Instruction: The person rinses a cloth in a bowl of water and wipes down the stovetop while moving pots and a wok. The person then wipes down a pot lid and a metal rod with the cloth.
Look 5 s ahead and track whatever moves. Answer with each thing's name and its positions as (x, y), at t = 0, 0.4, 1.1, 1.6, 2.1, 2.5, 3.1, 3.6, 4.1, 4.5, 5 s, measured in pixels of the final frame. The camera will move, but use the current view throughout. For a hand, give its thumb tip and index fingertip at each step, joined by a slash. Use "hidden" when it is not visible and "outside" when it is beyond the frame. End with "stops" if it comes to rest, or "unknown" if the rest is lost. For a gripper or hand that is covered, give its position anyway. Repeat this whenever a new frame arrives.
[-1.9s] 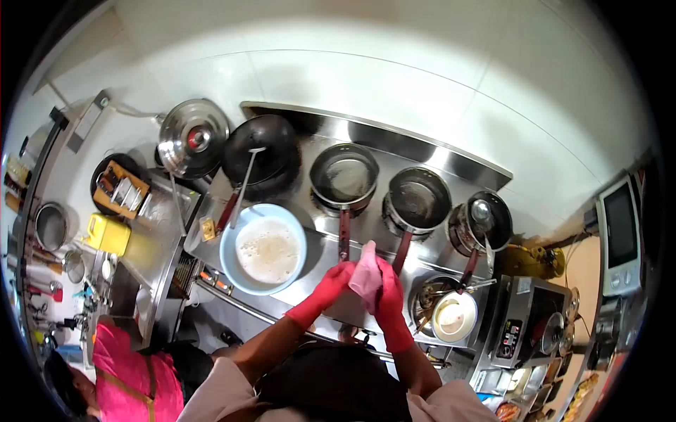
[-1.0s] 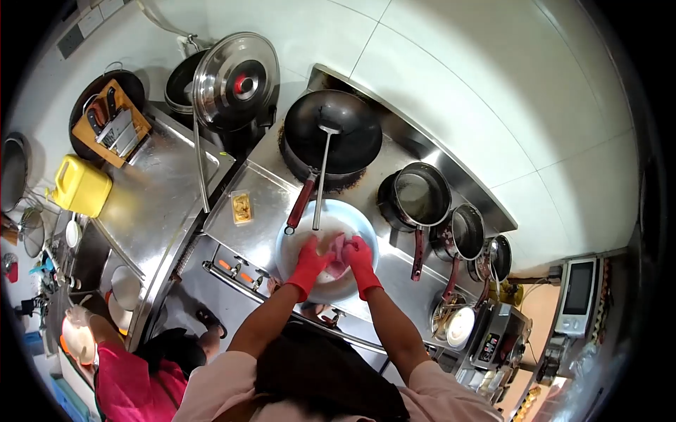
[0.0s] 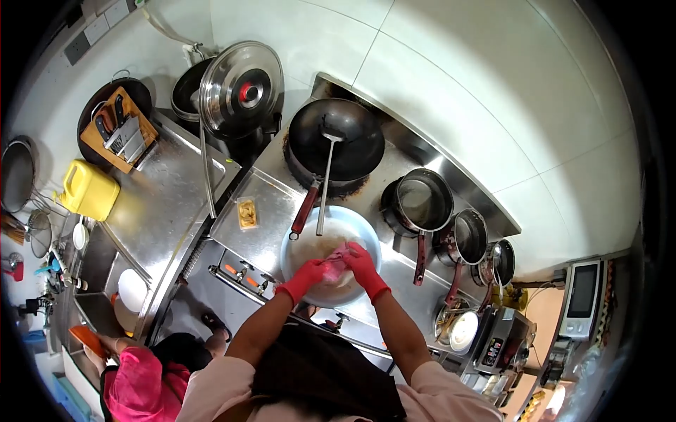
pink cloth: (336, 265) (335, 258) (344, 258) (327, 248) (327, 242) (325, 247) (332, 243) (339, 250) (350, 257) (343, 268) (348, 243)
left hand: (328, 265)/(332, 265) (333, 261)/(336, 258) (339, 257)/(342, 254) (325, 250)/(323, 241) (324, 237)/(322, 239) (325, 242)/(333, 240) (315, 243)/(321, 242) (334, 254)/(336, 246) (344, 254)/(331, 239) (355, 269)/(355, 270) (348, 253)/(345, 244)
right hand: (343, 255)/(346, 242) (335, 259)/(342, 239) (350, 249)/(345, 242) (333, 254)/(340, 239) (332, 245)/(330, 248) (326, 243)/(326, 247) (341, 242)/(342, 233) (357, 236)/(347, 235) (349, 237)/(347, 232) (343, 234)/(338, 231) (355, 230)/(352, 227)

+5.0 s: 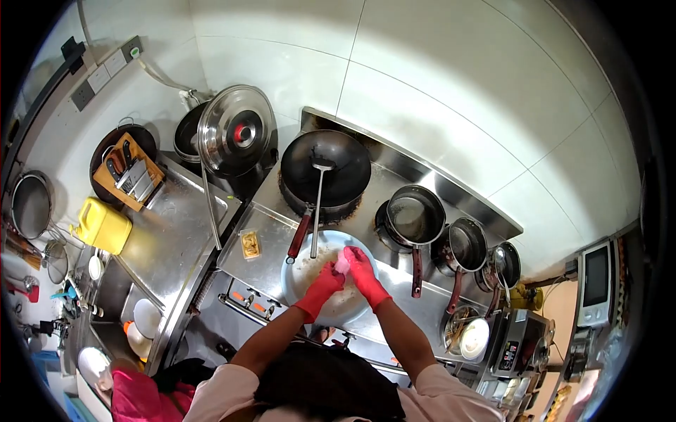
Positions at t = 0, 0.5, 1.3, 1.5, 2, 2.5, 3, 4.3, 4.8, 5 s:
pink cloth: (342, 263) (356, 265) (368, 250) (376, 269) (346, 284) (382, 280) (395, 269) (441, 205) (383, 169) (421, 193)
large black saucepan with a red handle: (414, 216) (414, 216) (414, 216) (414, 216) (414, 216) (414, 216) (414, 216) (339, 162) (330, 162) (331, 163)
left hand: (344, 272)/(341, 265) (354, 259)/(353, 257) (365, 243)/(366, 225) (369, 269)/(377, 256) (376, 253)/(385, 239) (358, 261)/(372, 254) (393, 282)/(398, 285) (353, 241)/(346, 241) (339, 238)/(336, 236) (339, 236)/(334, 234)
right hand: (346, 250)/(345, 248) (371, 281)/(373, 279) (381, 266)/(367, 264) (386, 266)/(373, 259) (379, 283)/(361, 277) (377, 299)/(383, 280) (401, 271)/(391, 261) (443, 196)/(443, 200) (379, 170)/(380, 172) (417, 189)/(417, 189)

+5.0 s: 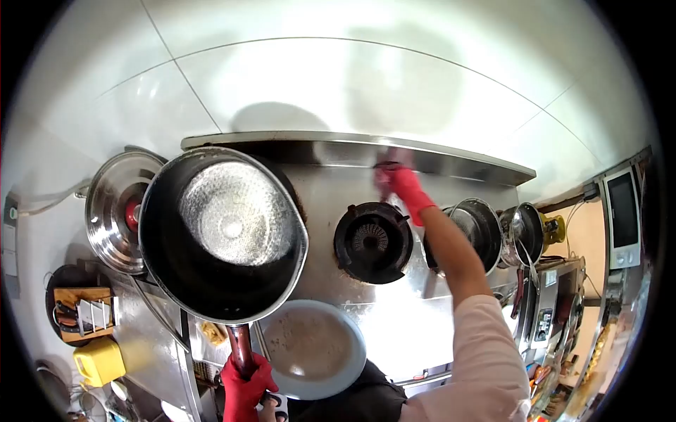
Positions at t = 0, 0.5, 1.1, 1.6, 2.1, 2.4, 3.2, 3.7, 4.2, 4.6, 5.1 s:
pink cloth: (388, 176) (332, 173) (375, 186) (334, 188) (316, 259) (313, 217) (317, 201) (314, 230) (320, 281) (331, 182) (318, 271)
large black saucepan with a red handle: (222, 235) (224, 236) (229, 238) (223, 237) (217, 259) (219, 289) (216, 293) (218, 285) (223, 281) (218, 282) (220, 277)
left hand: (268, 367)/(261, 364) (268, 368)/(263, 366) (266, 366)/(260, 361) (266, 370)/(260, 366) (268, 401)/(262, 398) (268, 418)/(262, 414) (256, 414)/(251, 413) (256, 410)/(248, 406) (257, 407)/(249, 402) (256, 406)/(251, 404) (258, 410)/(255, 409)
right hand: (379, 173)/(379, 172) (331, 166)/(333, 167) (364, 186)/(371, 186) (328, 194)/(329, 189) (306, 257)/(310, 253) (308, 221)/(311, 220) (310, 212)/(310, 210) (319, 250)/(320, 246) (315, 285)/(306, 282) (332, 198)/(333, 190) (307, 262)/(313, 266)

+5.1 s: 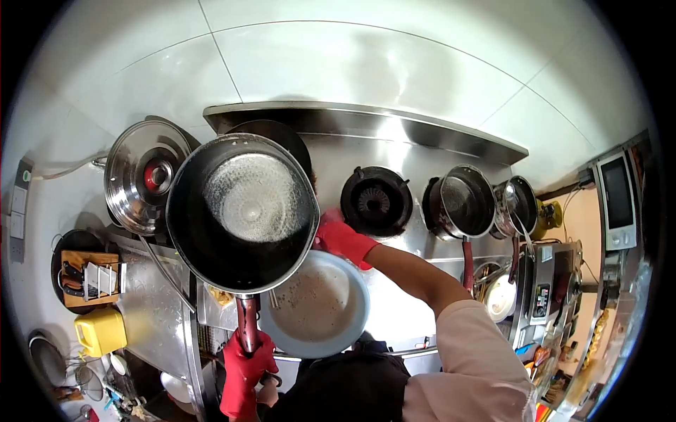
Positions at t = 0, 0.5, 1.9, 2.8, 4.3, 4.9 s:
pink cloth: (327, 226) (374, 264) (405, 253) (384, 297) (364, 326) (380, 280)
large black saucepan with a red handle: (243, 213) (250, 216) (283, 207) (309, 214) (356, 220) (377, 197)
left hand: (269, 344)/(265, 343) (274, 356)/(268, 352) (300, 350)/(296, 349) (323, 345)/(315, 344) (358, 349)/(351, 348) (383, 300)/(378, 300)
right hand: (318, 217)/(323, 220) (377, 267)/(372, 262) (400, 246)/(399, 242) (384, 293)/(388, 281) (363, 329)/(365, 313) (379, 284)/(380, 274)

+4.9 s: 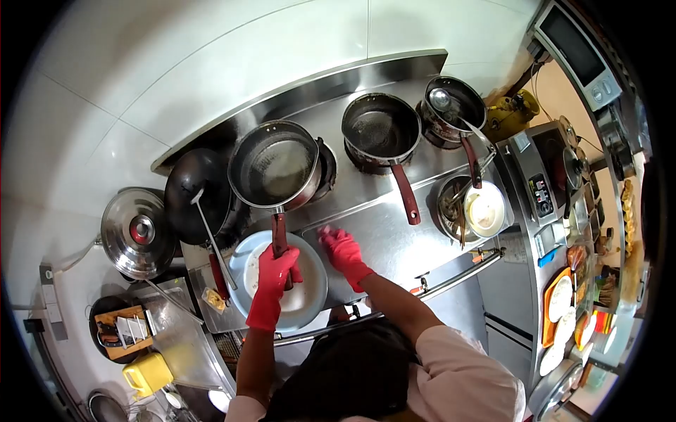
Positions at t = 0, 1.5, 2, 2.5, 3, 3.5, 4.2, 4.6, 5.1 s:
pink cloth: (328, 236) (219, 131) (260, 122) (315, 96) (257, 155) (259, 166) (259, 213) (254, 218) (254, 218)
large black saucepan with a red handle: (276, 166) (295, 160) stops
left hand: (294, 251)/(294, 252) (226, 275)/(222, 259) (221, 276)/(221, 264) (209, 278)/(206, 265) (200, 287)/(193, 273) (202, 302)/(192, 287) (226, 321)/(229, 320) (245, 305)/(236, 300) (257, 309)/(255, 305)
right hand: (329, 241)/(327, 231) (216, 121)/(214, 124) (244, 124)/(244, 120) (293, 95)/(293, 99) (240, 153)/(243, 151) (239, 173)/(242, 170) (239, 216)/(239, 217) (260, 260)/(256, 253) (312, 281)/(323, 275)

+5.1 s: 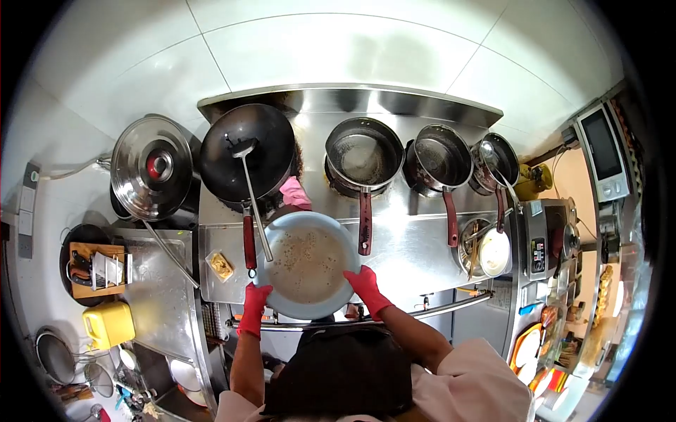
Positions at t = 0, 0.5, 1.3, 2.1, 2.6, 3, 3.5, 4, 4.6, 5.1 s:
pink cloth: (295, 193) (295, 193) (295, 193) (295, 193) (301, 190) (271, 216) (283, 222) (322, 191) (311, 202) (252, 252)
light blue basin: (307, 265) (319, 295) (414, 269) stops
left hand: (270, 287)/(267, 282) (286, 321)/(279, 317) (381, 288)/(377, 280) (314, 311)/(306, 304) (303, 315)/(300, 307) (318, 297)/(315, 290) (310, 298)/(307, 291) (302, 297)/(300, 290) (293, 285)/(290, 278) (261, 261)/(255, 252)
right hand: (343, 272)/(351, 270) (362, 297)/(367, 290) (443, 277)/(445, 272) (325, 235)/(324, 229) (300, 190)/(305, 186) (267, 204)/(262, 216) (269, 224)/(272, 218) (316, 198)/(319, 187) (306, 197)/(304, 199) (263, 258)/(259, 254)

